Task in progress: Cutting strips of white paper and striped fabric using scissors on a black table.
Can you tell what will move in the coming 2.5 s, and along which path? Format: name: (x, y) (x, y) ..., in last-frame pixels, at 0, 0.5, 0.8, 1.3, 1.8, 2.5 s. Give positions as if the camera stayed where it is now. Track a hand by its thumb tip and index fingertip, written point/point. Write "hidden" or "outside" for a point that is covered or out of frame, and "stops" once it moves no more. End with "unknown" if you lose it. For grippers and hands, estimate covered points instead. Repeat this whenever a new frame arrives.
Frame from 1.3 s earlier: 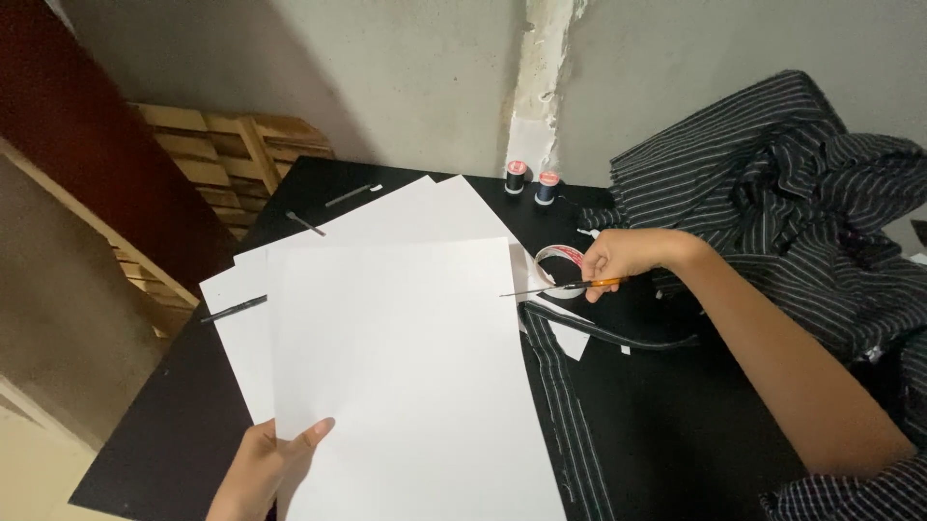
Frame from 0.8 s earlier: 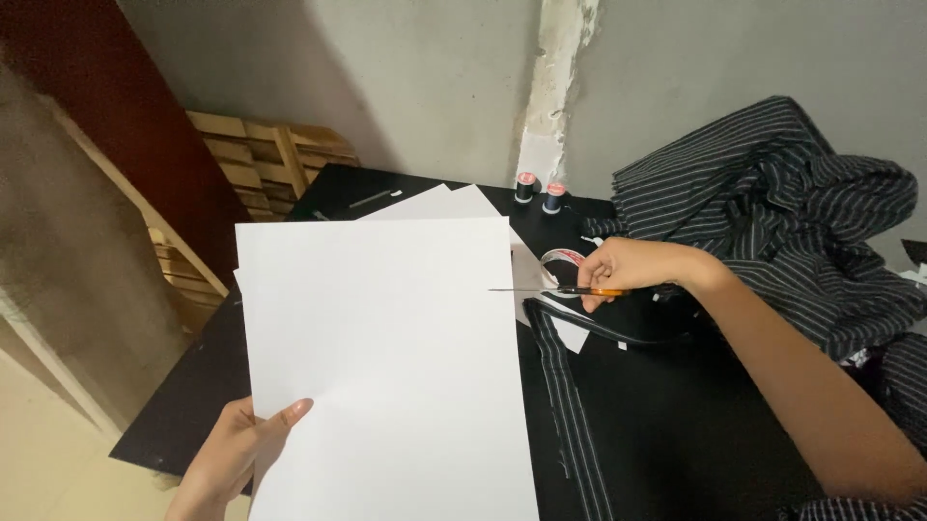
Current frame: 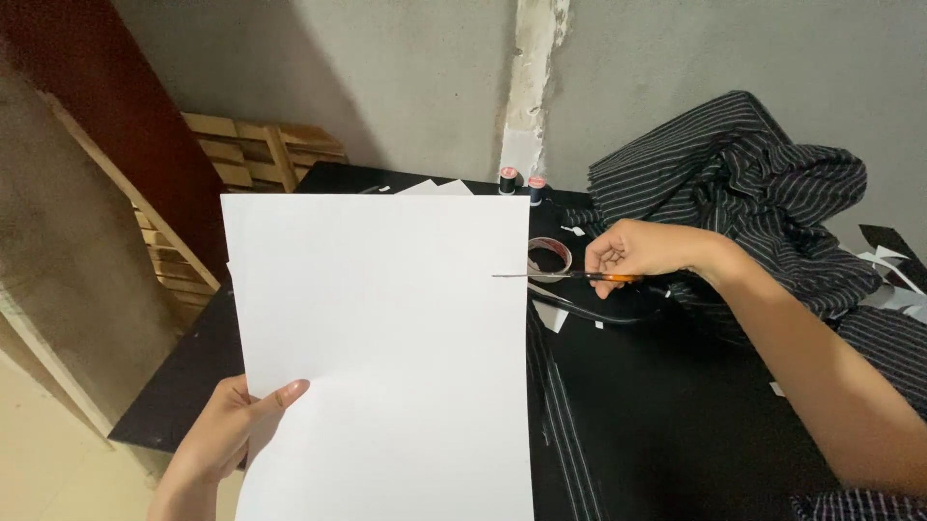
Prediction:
white paper sheet: (382, 362) (334, 305) (337, 252) (378, 229) (359, 247) (361, 249)
orange-handled scissors: (565, 275) (655, 249) (677, 411) (698, 444) (658, 459) (651, 454)
left hand: (299, 387)/(310, 364) (265, 359)/(268, 349) (292, 319)/(283, 302) (329, 321)/(322, 341) (311, 339)/(303, 327) (308, 340)/(302, 327)
right hand: (605, 280)/(600, 289) (641, 279)/(639, 283) (682, 442)/(644, 432) (688, 464)/(681, 469) (638, 482)/(682, 499) (630, 478)/(683, 496)

